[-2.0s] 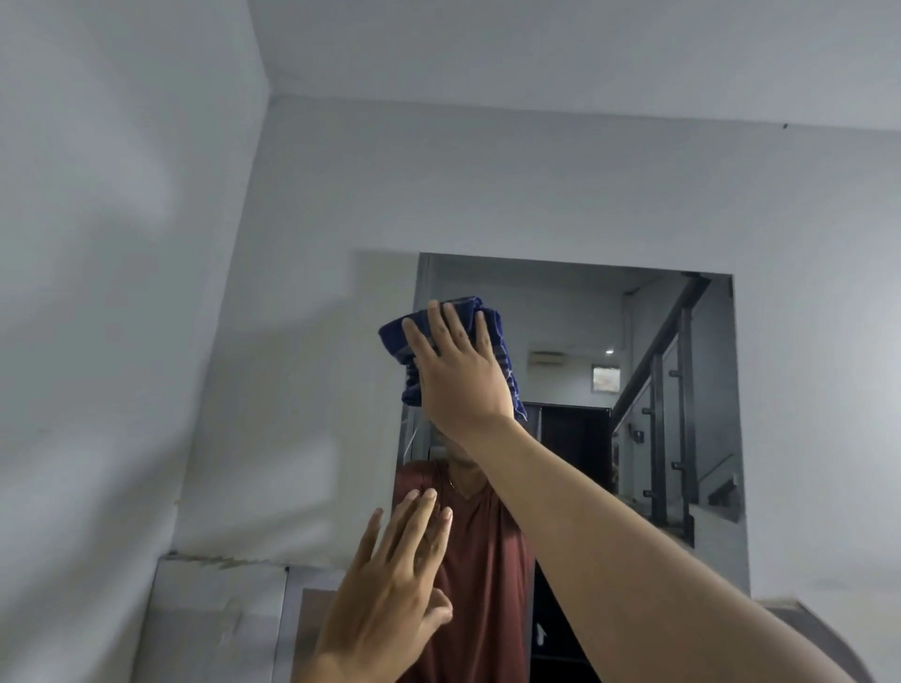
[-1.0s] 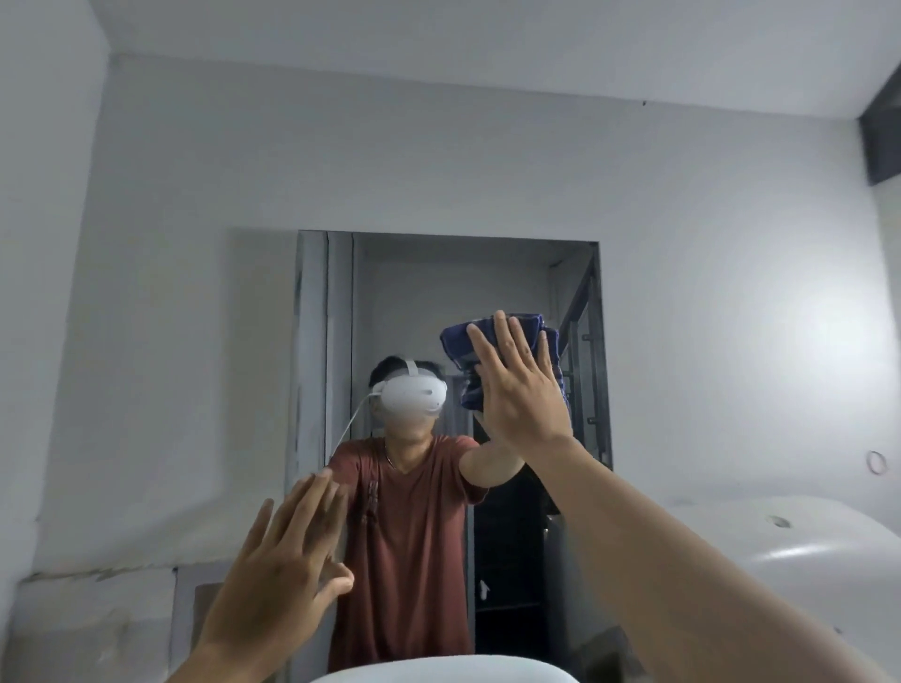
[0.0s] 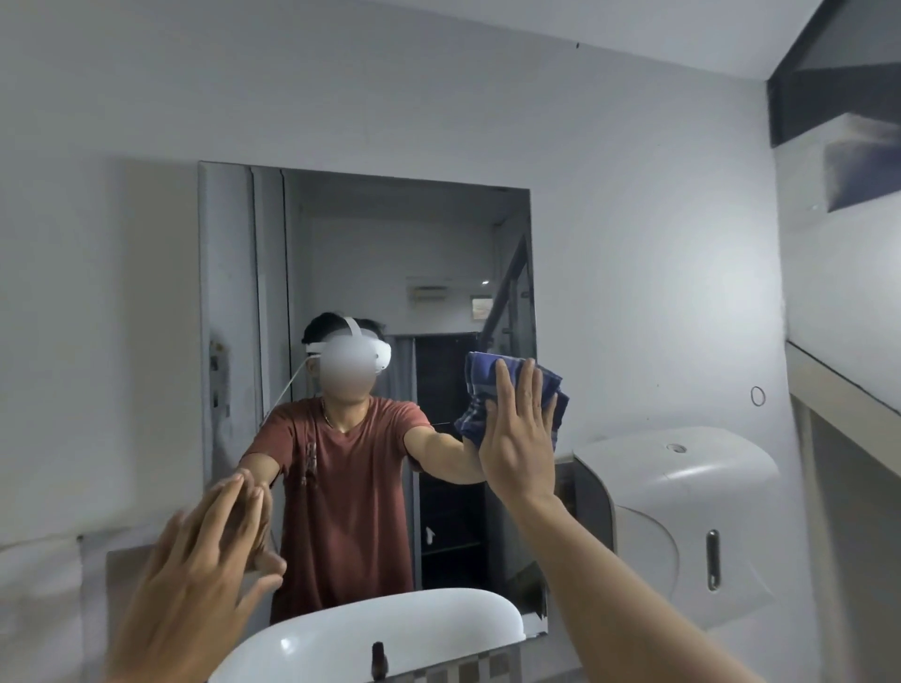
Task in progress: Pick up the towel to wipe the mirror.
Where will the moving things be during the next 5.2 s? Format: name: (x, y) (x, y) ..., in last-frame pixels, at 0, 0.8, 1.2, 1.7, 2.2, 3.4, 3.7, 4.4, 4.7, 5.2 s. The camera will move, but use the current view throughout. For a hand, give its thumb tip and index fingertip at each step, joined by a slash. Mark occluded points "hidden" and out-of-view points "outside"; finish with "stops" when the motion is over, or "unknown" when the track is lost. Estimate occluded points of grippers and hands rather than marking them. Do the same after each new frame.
dark blue plaid towel: (512, 399) (373, 361) (275, 377) (324, 443) (435, 414) (472, 494) (383, 508) (302, 597) (382, 555) (502, 538)
left hand: (284, 553)/(237, 517) (258, 608)/(248, 536) (258, 633)/(247, 535) (252, 624)/(251, 524) (257, 539)/(254, 492) (250, 461)/(247, 381) (245, 453)/(246, 380) (250, 449)/(248, 379) (257, 453)/(250, 382) (268, 546)/(264, 464)
right hand: (500, 403)/(508, 362) (349, 362)/(350, 323) (243, 410)/(227, 350) (297, 484)/(279, 425) (413, 450)/(411, 382) (455, 498)/(476, 458) (358, 521)/(366, 470) (280, 648)/(243, 598) (372, 590)/(342, 537) (492, 549)/(496, 499)

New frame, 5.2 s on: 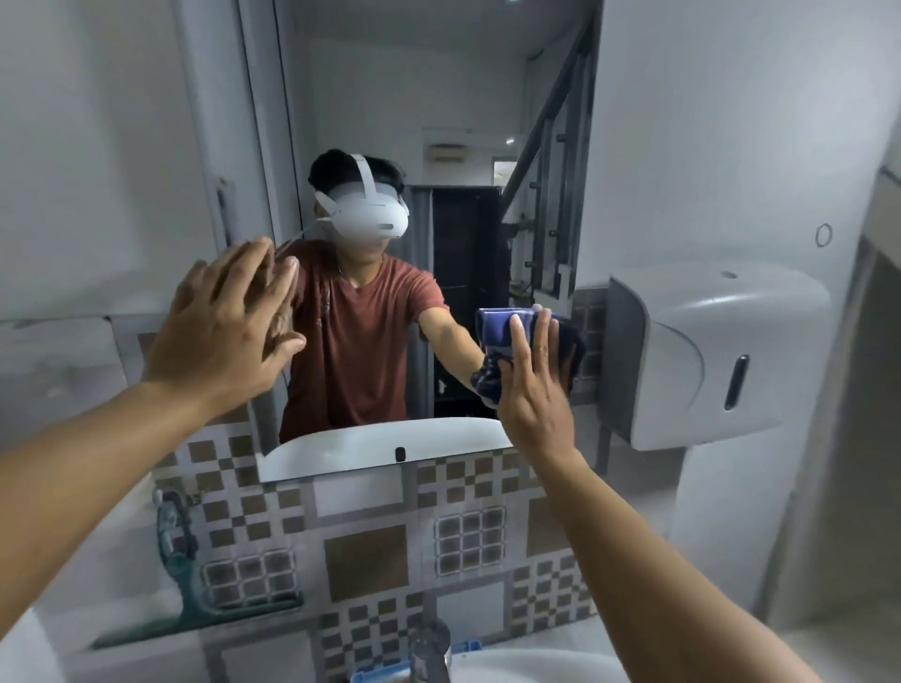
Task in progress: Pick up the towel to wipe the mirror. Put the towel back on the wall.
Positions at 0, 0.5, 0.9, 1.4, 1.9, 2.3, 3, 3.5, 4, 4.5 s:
dark blue plaid towel: (527, 353) (514, 416) (451, 411) (327, 409) (376, 438) (508, 403) (417, 446) (306, 481) (306, 562) (268, 505)
left hand: (295, 341)/(281, 259) (292, 340)/(279, 260) (293, 338)/(281, 262) (265, 308)/(277, 258) (267, 312)/(276, 260) (269, 313)/(280, 260) (266, 312)/(277, 258) (269, 319)/(279, 260) (246, 376)/(266, 352) (242, 452)/(220, 483)
right hand: (515, 363)/(524, 317) (499, 423)/(527, 386) (432, 426)/(448, 378) (305, 442)/(288, 393) (362, 475)/(326, 445) (495, 416)/(508, 370) (408, 472)/(394, 417) (274, 527)/(249, 503) (302, 514)/(273, 505) (331, 469)/(280, 433)

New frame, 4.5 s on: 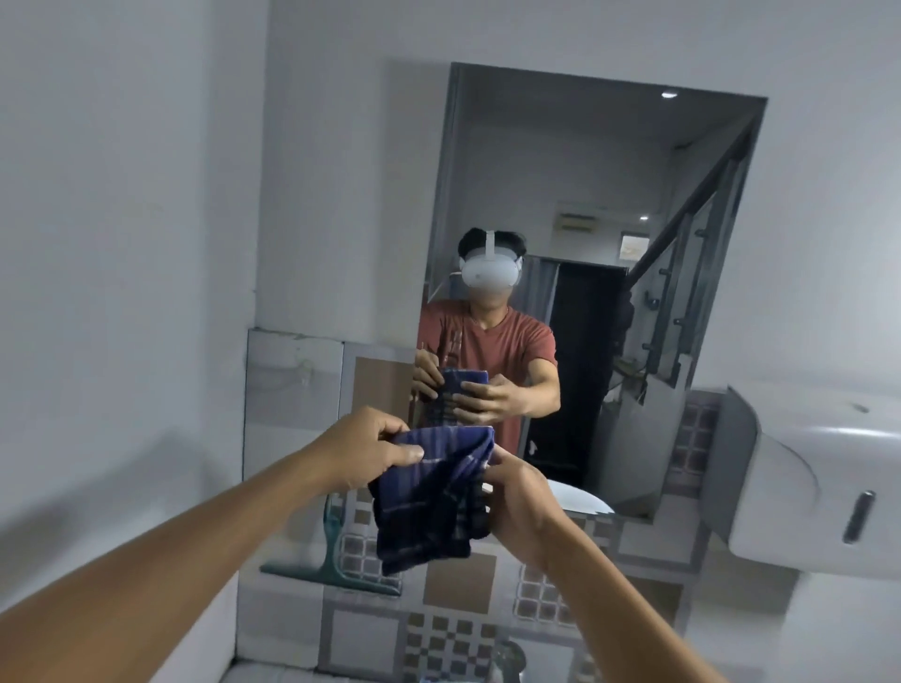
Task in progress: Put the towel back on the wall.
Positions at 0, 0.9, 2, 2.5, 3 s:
dark blue plaid towel: (432, 493) (314, 388) (294, 372) stops
left hand: (423, 453)/(411, 469) (281, 364)/(291, 349) (269, 334)/(288, 332) (290, 347)/(304, 340) (288, 346)/(292, 351)
right hand: (473, 482)/(447, 447) (356, 353)/(338, 333) (326, 352)/(319, 350) (322, 362)/(317, 346) (318, 356)/(311, 337)

